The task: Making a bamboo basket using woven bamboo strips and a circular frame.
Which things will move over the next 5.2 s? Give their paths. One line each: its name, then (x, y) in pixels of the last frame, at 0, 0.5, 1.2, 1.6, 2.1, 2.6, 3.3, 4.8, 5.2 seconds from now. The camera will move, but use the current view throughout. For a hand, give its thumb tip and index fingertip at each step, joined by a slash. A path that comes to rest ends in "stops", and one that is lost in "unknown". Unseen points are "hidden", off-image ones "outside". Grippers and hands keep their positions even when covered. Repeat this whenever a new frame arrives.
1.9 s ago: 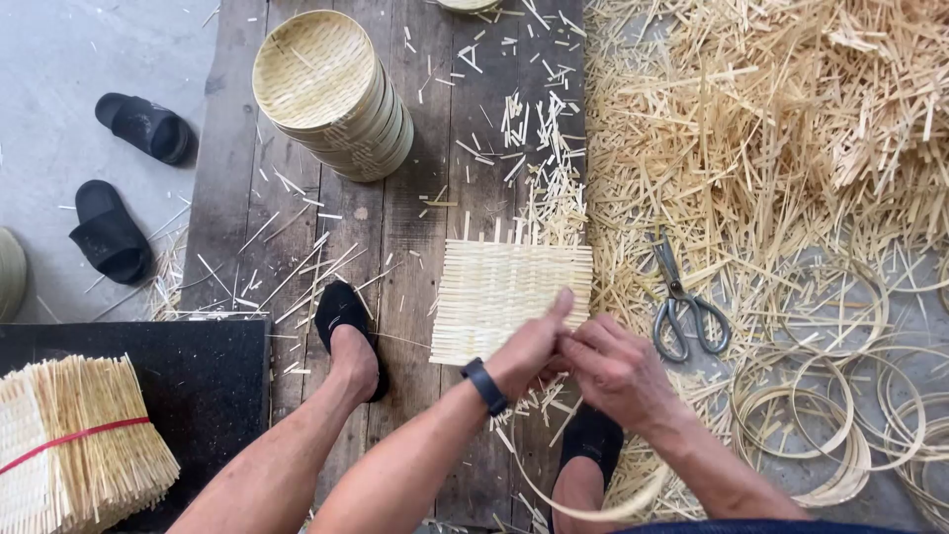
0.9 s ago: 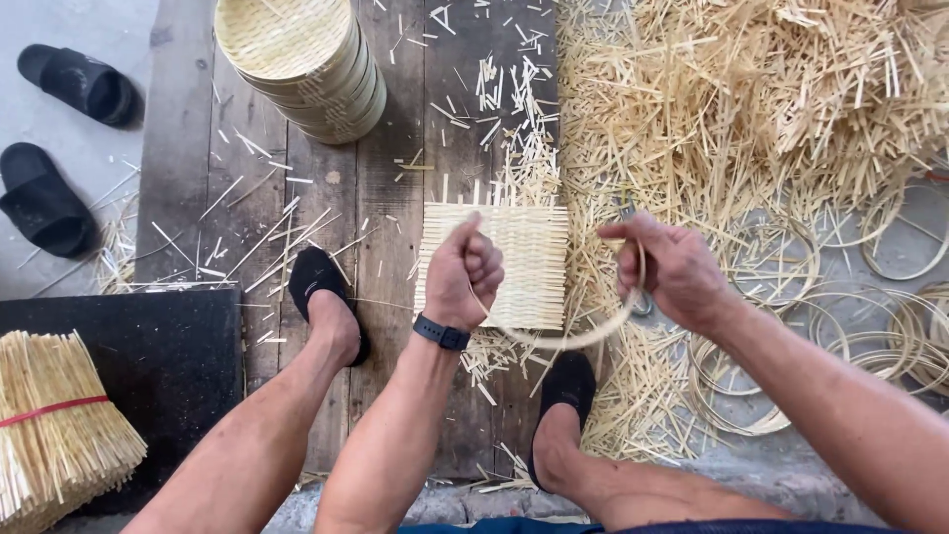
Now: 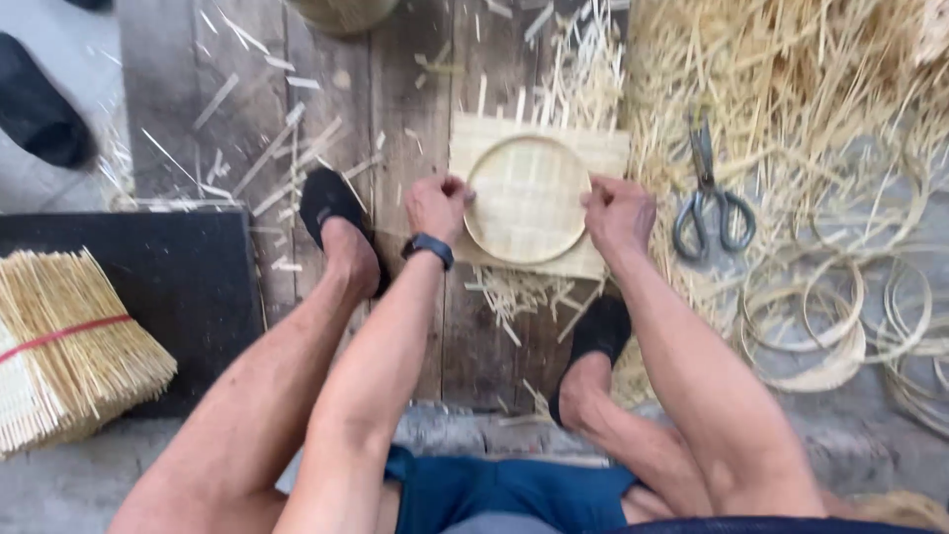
woven bamboo mat: (531, 197) (531, 197) (531, 197) (531, 197) (566, 195) (565, 216) (555, 220) (531, 224) (527, 232)
thin bamboo hoop: (526, 200) (530, 204) (527, 214) (532, 221) (556, 215) (552, 235) (550, 222) (530, 220) (525, 232)
left hand: (469, 190)/(462, 183) (471, 196)/(462, 186) (468, 208)/(459, 200) (471, 212)/(467, 206) (539, 154)/(543, 144) (542, 165)/(549, 154) (548, 163)/(552, 151) (526, 151)/(533, 155) (530, 141)/(515, 131)
right hand: (597, 189)/(592, 178) (590, 198)/(596, 196) (588, 209)/(596, 203) (590, 222)/(597, 215) (501, 273)/(507, 212) (500, 290)/(505, 236) (539, 284)/(543, 279) (554, 157)/(553, 153) (560, 135)/(561, 133)

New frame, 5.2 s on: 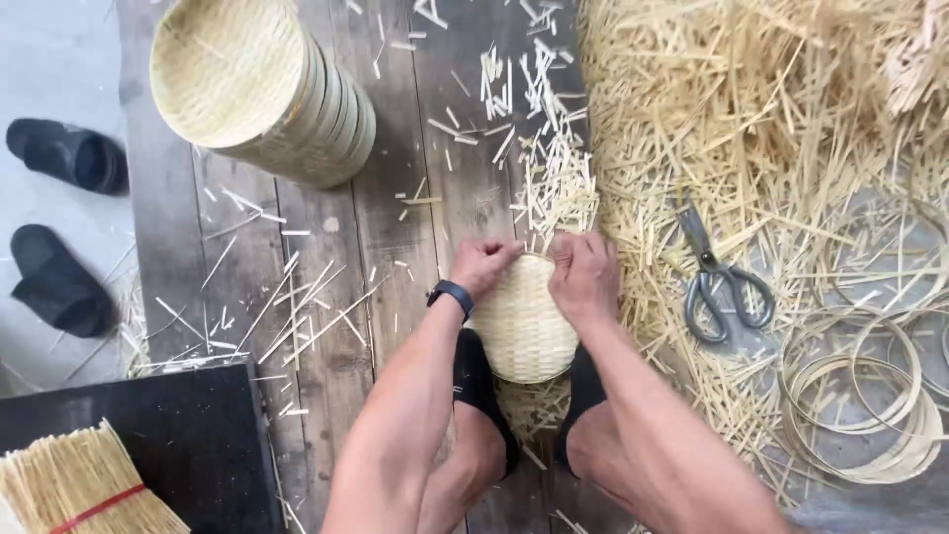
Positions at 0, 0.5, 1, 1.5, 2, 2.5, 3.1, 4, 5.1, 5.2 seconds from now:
woven bamboo mat: (526, 319) (523, 317) (518, 308) (564, 273) hidden hidden hidden hidden hidden hidden
thin bamboo hoop: (526, 316) (523, 308) (518, 304) (562, 274) (502, 287) (531, 294) (538, 296) (531, 293) stops
round wooden mold: hidden hidden hidden hidden (501, 286) (533, 294) (541, 299) (534, 293) stops
large metal scissors: (713, 271) (713, 271) (713, 271) (713, 271) (678, 253) (642, 300) (618, 274) stops
left hand: (520, 226)/(506, 216) (509, 240)/(481, 223) (464, 262)/(462, 278) (555, 293)/(546, 254) (533, 291)/(490, 260) (566, 317)/(557, 253) (562, 325)/(539, 264) (554, 316)/(532, 263) (559, 319)/(517, 255) (558, 321)/(520, 257)
right hand: (541, 228)/(543, 223) (513, 233)/(509, 243) (472, 253)/(502, 253) (810, 348)/(821, 342) (676, 302)/(706, 274) (644, 329)/(667, 302) (624, 296)/(657, 280) (624, 292)/(653, 268) (636, 290)/(646, 269) (631, 291)/(654, 281)

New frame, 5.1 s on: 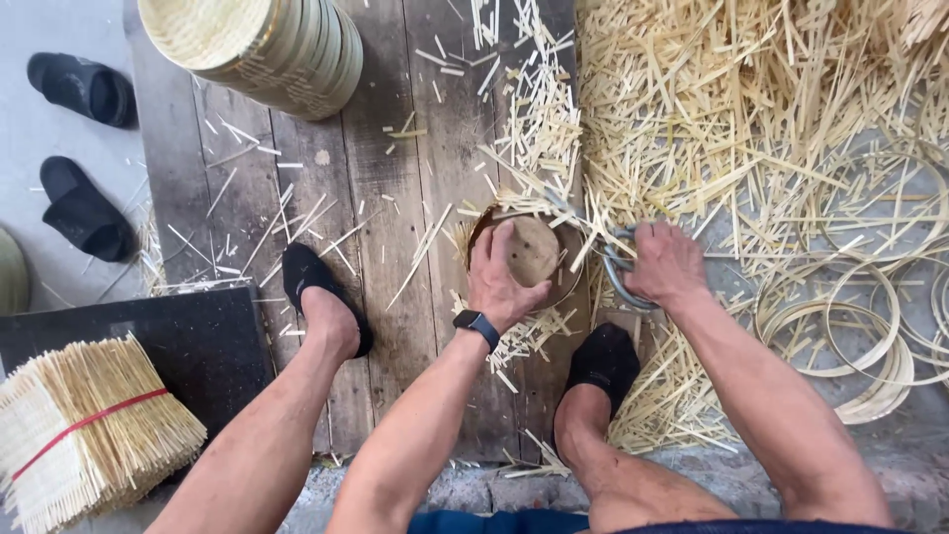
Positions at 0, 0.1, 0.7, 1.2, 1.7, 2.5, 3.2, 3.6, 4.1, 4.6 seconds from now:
thin bamboo hoop: (525, 260) (519, 258) (518, 267) (535, 267) (537, 274) (527, 271) (526, 269) (528, 259) (550, 295) (545, 285)
round wooden mold: (528, 255) (522, 255) (523, 265) (540, 265) (541, 272) (531, 271) (530, 272) (526, 261) (548, 298) (544, 286)
large metal scissors: (605, 242) (610, 243) (615, 249) (611, 248) (599, 251) (597, 250) (611, 245) (696, 208) (702, 237) (702, 237)
left hand: (547, 286)/(505, 221) (545, 288)/(506, 222) (537, 295)/(513, 222) (563, 298)/(530, 226) (563, 307)/(546, 238) (548, 312)/(548, 245) (534, 316)/(552, 248) (519, 226)/(483, 192) (566, 234)/(556, 230) (498, 256)/(492, 255)
right hand: (634, 261)/(646, 239) (631, 262)/(656, 253) (625, 273)/(656, 261) (619, 272)/(654, 240) (617, 275)/(648, 240) (615, 273)/(652, 248) (639, 262)/(647, 251) (675, 253)/(726, 224) (590, 273)/(596, 271) (594, 285)/(595, 291)

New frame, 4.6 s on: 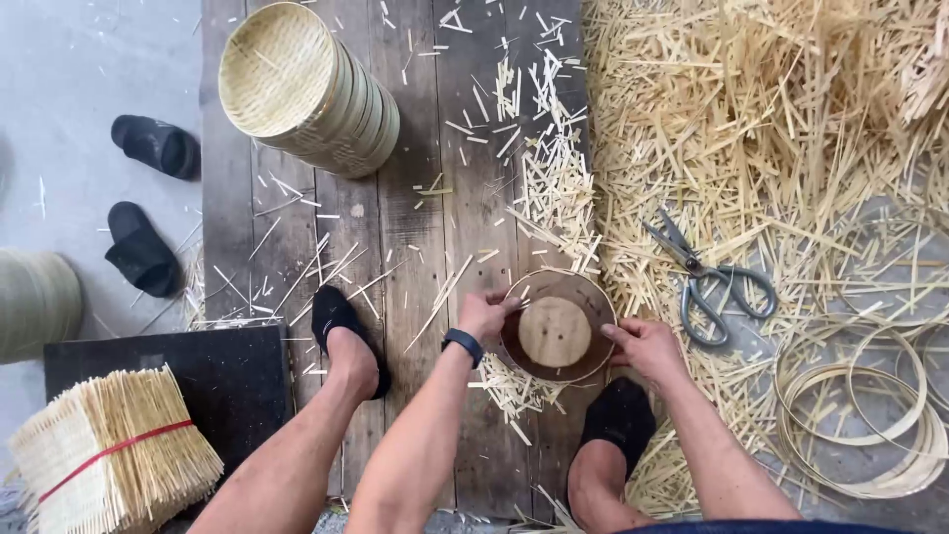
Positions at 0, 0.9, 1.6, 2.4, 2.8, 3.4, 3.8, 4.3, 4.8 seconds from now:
woven bamboo mat: hidden hidden (560, 292) (495, 300) (572, 332) (503, 201) (270, 84) (329, 74) (329, 74)
thin bamboo hoop: (558, 326) (561, 328) (565, 299) (496, 300) (572, 335) (503, 201) (269, 84) (329, 74) (329, 74)
round wooden mold: (556, 328) (560, 328) (579, 315) (668, 285) (702, 302) (697, 295) (696, 300) (735, 288) (751, 289)
bundle of woven bamboo mats: (116, 449) (116, 449) (116, 449) (116, 449) (116, 449) (116, 449) (116, 449) (116, 449) (153, 451)
red tie strap: (113, 448) (113, 448) (113, 448) (113, 448) (113, 448) (113, 448) (113, 448) (113, 448) (154, 446)
left hand: (513, 297)/(507, 297) (528, 349)/(532, 350) (524, 332)/(522, 301) (451, 266)/(450, 282) (618, 365)/(576, 318) (479, 271)/(490, 254) (281, 146)/(298, 128) (260, 186)/(241, 146) (173, 448)/(168, 435)
right hand: (605, 328)/(607, 334) (605, 355)/(604, 355) (551, 347)/(612, 291) (661, 316)/(698, 277) (659, 314)/(720, 273) (658, 308)/(716, 266) (664, 320)/(719, 268) (706, 306)/(755, 270) unknown

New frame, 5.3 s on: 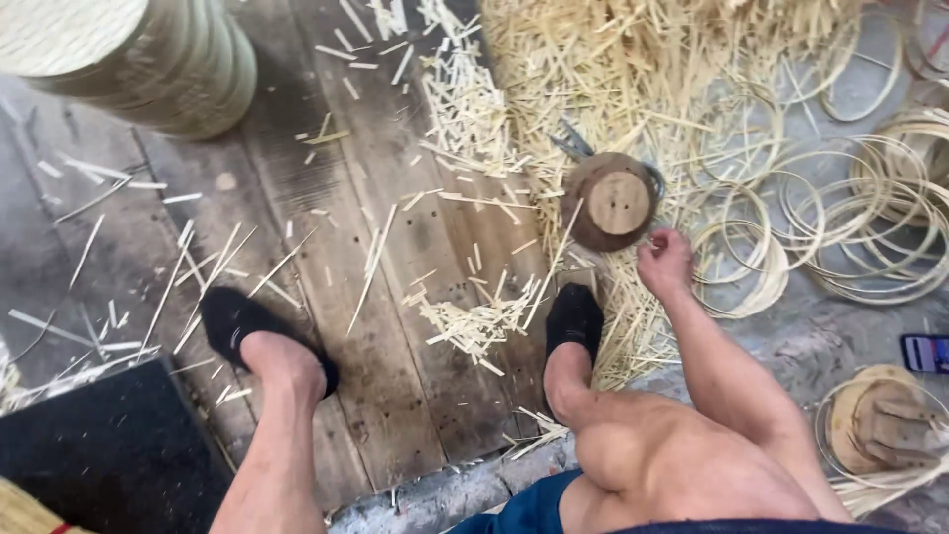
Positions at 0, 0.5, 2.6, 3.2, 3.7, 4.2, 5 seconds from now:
round wooden mold: (611, 202) (624, 195) (400, 253) stops
large metal scissors: (575, 145) (575, 145) (484, 195) (74, 485) (254, 293) (678, 214) (595, 195)
bundle of woven bamboo mats: (22, 512) (75, 463) (47, 442) (31, 456) (18, 461) stops
red tie strap: outside (80, 470) (21, 480) outside outside stops
left hand: (308, 227)/(307, 211) (309, 249)/(306, 231) (136, 455)/(105, 439) (152, 456)/(125, 442) (34, 507)/(20, 496) (83, 477)/outside (16, 451)/(2, 456)
right hand: (643, 244)/(654, 236) (595, 216)/(663, 179) (506, 218)/(480, 162) (218, 384)/(225, 342) (363, 239)/(347, 200) (668, 236)/(684, 216) (549, 227)/(553, 222)

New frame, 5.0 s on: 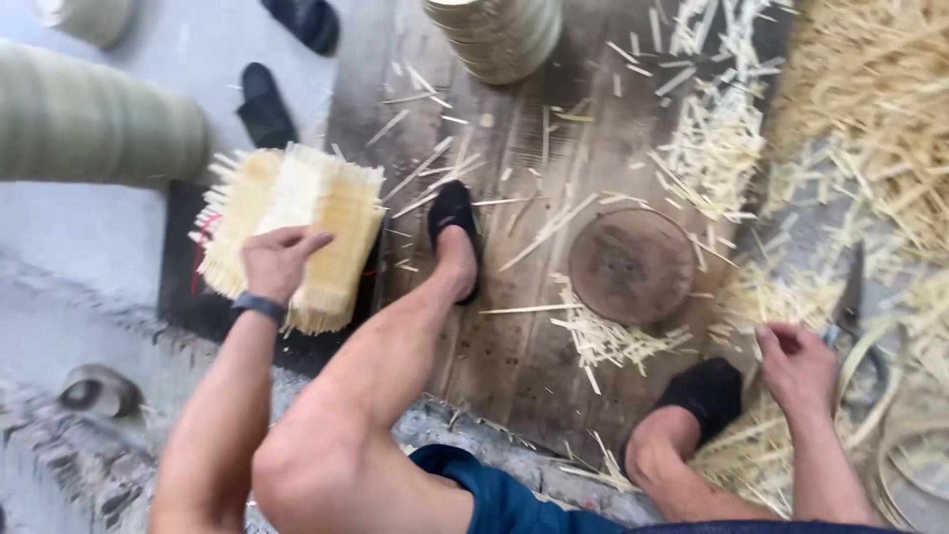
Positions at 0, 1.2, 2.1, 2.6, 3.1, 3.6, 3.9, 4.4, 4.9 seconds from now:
woven bamboo mat: (297, 208) (647, 275) (659, 274) stops
thin bamboo hoop: hidden hidden hidden (935, 368) (738, 337) (694, 303) (669, 259) (639, 278) (642, 278)
left hand: (315, 234)/(306, 232) (573, 276)/(563, 268) (606, 326)/(601, 326) (668, 363)/(664, 371) (689, 248)/(688, 277) (624, 222)/(632, 245) (598, 224)/(594, 225) (583, 255)/(578, 245) (586, 259)/(578, 247)
right hand: (761, 329)/(768, 327) (679, 301)/(688, 294) (693, 298)/(704, 297) (882, 392)/(888, 389) (863, 311)/(818, 327) (803, 305)/(799, 280) (750, 269)/(757, 246) (706, 277)/(715, 271) (707, 287)/(718, 281)

